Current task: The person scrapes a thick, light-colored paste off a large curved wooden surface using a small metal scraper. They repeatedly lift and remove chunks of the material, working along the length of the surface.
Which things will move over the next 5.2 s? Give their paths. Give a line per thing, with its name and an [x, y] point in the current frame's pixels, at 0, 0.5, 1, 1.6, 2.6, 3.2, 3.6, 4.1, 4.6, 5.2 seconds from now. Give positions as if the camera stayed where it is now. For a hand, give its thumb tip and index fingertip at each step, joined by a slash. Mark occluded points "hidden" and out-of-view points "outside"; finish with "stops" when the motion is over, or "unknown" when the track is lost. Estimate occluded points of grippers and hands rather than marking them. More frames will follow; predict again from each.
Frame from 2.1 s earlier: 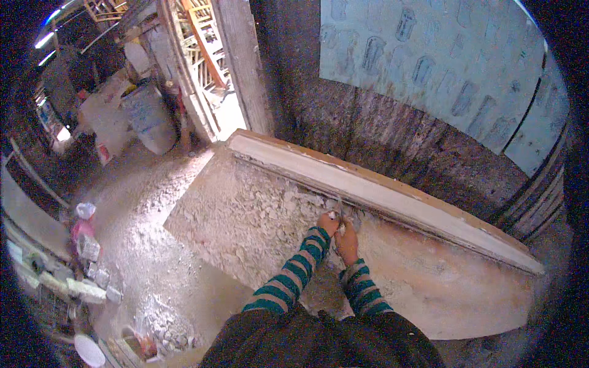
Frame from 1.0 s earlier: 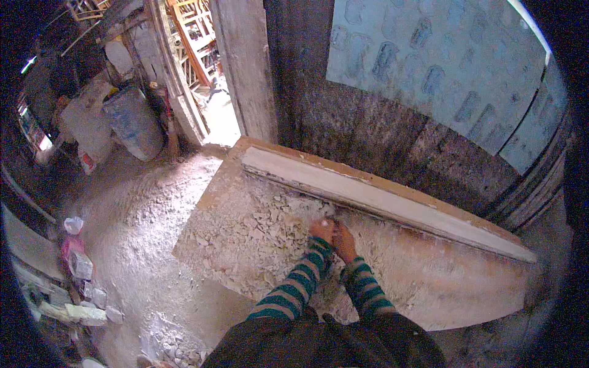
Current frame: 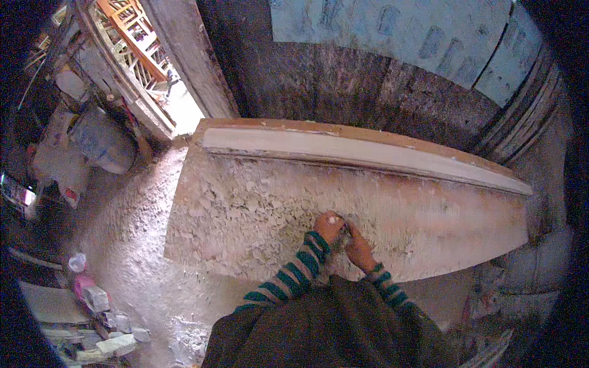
small metal scraper with dark blade: [345, 227] [239, 201] [385, 233] [380, 217] [386, 203] [243, 197] [300, 211] [242, 211] [220, 201] [291, 250]
worn paste-crusted brush: [337, 222] [229, 197] [373, 230] [376, 210] [375, 196] [233, 190] [293, 207] [240, 198] [204, 196] [284, 242]
left hand: [339, 221]/[333, 217] [239, 201]/[232, 199] [372, 227]/[369, 224] [372, 214]/[369, 211] [375, 196]/[369, 195] [235, 193]/[231, 192] [291, 211]/[291, 206] [243, 201]/[240, 200] [209, 196]/[209, 193] [286, 246]/[285, 241]
right hand: [344, 243]/[345, 219] [248, 219]/[241, 198] [380, 244]/[382, 224] [383, 232]/[382, 213] [382, 213]/[381, 195] [237, 209]/[235, 195] [302, 228]/[296, 209] [237, 221]/[237, 209] [230, 225]/[225, 203] [294, 270]/[292, 248]

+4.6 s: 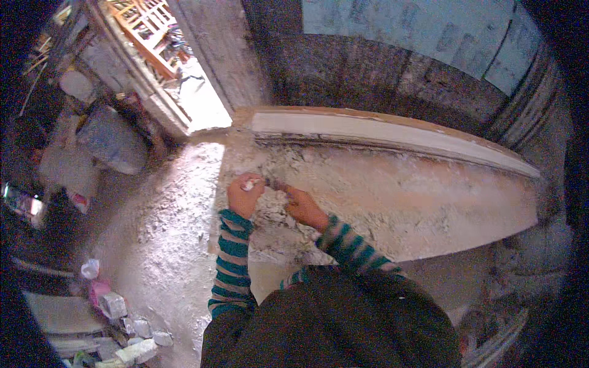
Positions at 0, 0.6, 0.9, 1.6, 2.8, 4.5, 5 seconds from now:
small metal scraper with dark blade: [277, 186] [345, 231] [281, 221] [386, 242] [256, 225] [458, 312] [492, 272]
worn paste-crusted brush: [260, 181] [337, 225] [273, 217] [377, 234] [244, 218] [406, 228] [481, 227]
left hand: [267, 181]/[265, 179] [340, 228]/[338, 224] [277, 218]/[273, 216] [379, 236]/[378, 235] [252, 222]/[246, 219] [400, 232]/[397, 224] [479, 222]/[476, 222]
right hand: [290, 209]/[282, 188] [349, 251]/[347, 229] [289, 242]/[282, 218] [383, 255]/[386, 238] [262, 246]/[255, 225] [455, 316]/[456, 314] [489, 279]/[488, 277]

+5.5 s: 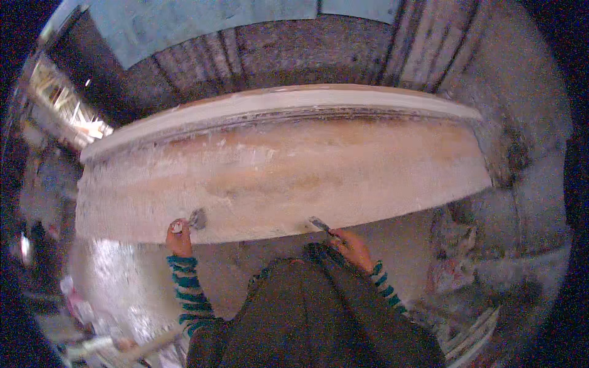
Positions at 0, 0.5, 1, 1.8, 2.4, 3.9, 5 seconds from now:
small metal scraper with dark blade: [324, 227] [332, 224] [329, 226] [321, 225] [304, 224] [271, 230] [261, 214]
worn paste-crusted brush: [192, 221] [242, 249] [230, 258] [231, 257] [235, 258] [227, 261] [256, 252]
left hand: [187, 221]/[185, 219] [230, 256]/[229, 254] [219, 270]/[219, 267] [220, 266]/[220, 263] [224, 267]/[224, 265] [217, 274]/[218, 270] [248, 260]/[249, 258]
right hand: [336, 241]/[334, 231] [352, 228]/[342, 226] [346, 232]/[336, 230] [333, 231]/[327, 229] [319, 232]/[312, 228] [285, 235]/[285, 227] [273, 218]/[277, 213]

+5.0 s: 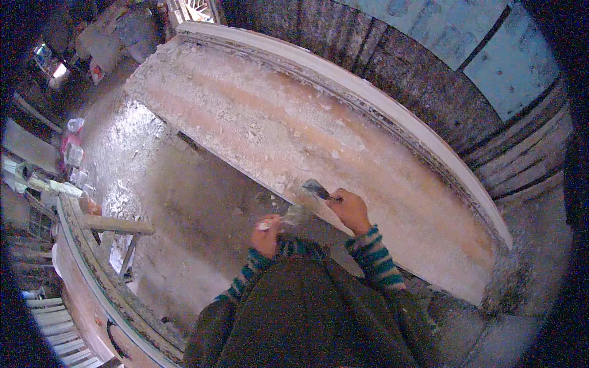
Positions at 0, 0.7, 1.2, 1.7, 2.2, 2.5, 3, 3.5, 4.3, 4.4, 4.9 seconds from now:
small metal scraper with dark blade: [320, 191] [347, 228] [297, 171] [369, 221] [309, 213] [301, 204] [288, 164] [297, 206] [264, 171] [280, 177] [275, 179]
worn paste-crusted brush: [288, 218] [274, 160] [246, 204] [317, 192] [231, 146] [217, 209] [272, 187] [220, 149] [222, 197] [221, 200] [230, 201]
left hand: [277, 220]/[278, 218] [267, 163]/[263, 159] [230, 208]/[232, 206] [312, 186]/[311, 182] [218, 150]/[217, 148] [201, 212]/[201, 212] [260, 186]/[260, 185] [207, 150]/[206, 149] [205, 204]/[207, 203] [204, 208]/[206, 207] [214, 208]/[213, 206]
right hand: [328, 202]/[333, 200] [355, 239]/[359, 235] [303, 181]/[309, 179] [373, 232]/[378, 230] [317, 229]/[321, 221] [302, 213]/[309, 210] [296, 174]/[303, 173] [303, 219]/[310, 214] [272, 181]/[280, 179] [285, 186]/[293, 185] [282, 187]/[290, 186]

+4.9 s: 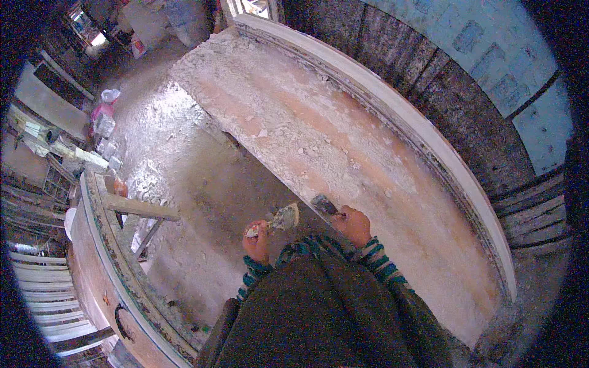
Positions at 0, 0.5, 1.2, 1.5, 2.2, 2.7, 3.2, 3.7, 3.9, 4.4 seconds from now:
small metal scraper with dark blade: [329, 208] [330, 208] [342, 194] [354, 235] [328, 213] [334, 221] [323, 207] [317, 200] [291, 178] [387, 232]
worn paste-crusted brush: [280, 221] [271, 227] [306, 213] [253, 158] [258, 226] [273, 226] [270, 233] [268, 231] [283, 225] [247, 145]
left hand: [262, 225]/[261, 223] [254, 232]/[254, 230] [296, 210]/[298, 210] [251, 164]/[250, 162] [245, 231]/[245, 231] [257, 230]/[257, 229] [254, 237]/[254, 237] [253, 238]/[252, 237] [272, 227]/[272, 226] [251, 150]/[248, 147]
right hand: [335, 218]/[342, 217] [336, 218]/[344, 217] [350, 203]/[358, 204] [359, 245]/[365, 243] [335, 226]/[341, 223] [340, 232]/[346, 228] [325, 215]/[332, 212] [319, 207]/[325, 205] [298, 187]/[306, 183] [391, 243]/[392, 246]

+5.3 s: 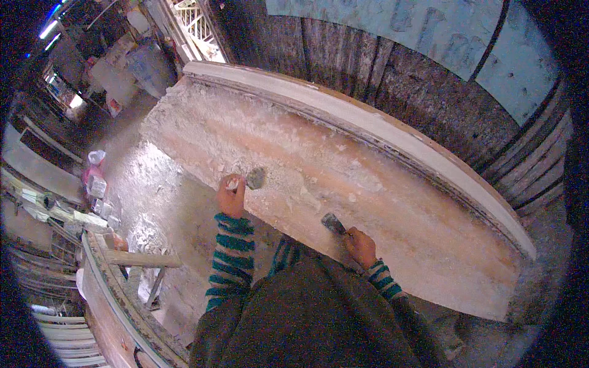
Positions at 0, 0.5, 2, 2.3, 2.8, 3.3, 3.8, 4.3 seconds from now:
small metal scraper with dark blade: [337, 226] [335, 218] [310, 213] [297, 211] [300, 214] [274, 166] [327, 229] [315, 226]
worn paste-crusted brush: [250, 180] [262, 220] [239, 184] [246, 190] [228, 187] [235, 206] [215, 149] [220, 176]
left hand: [241, 180]/[238, 177] [256, 220]/[253, 218] [226, 183]/[225, 181] [233, 190]/[233, 189] [215, 189]/[216, 188] [233, 203]/[234, 200] [214, 150]/[212, 148] [215, 170]/[215, 169]
right hand: [344, 239]/[349, 235] [341, 228]/[346, 226] [316, 224]/[325, 223] [304, 224]/[311, 225] [299, 219]/[309, 221] [279, 174]/[294, 175] [331, 242]/[341, 243] [320, 240]/[329, 237]

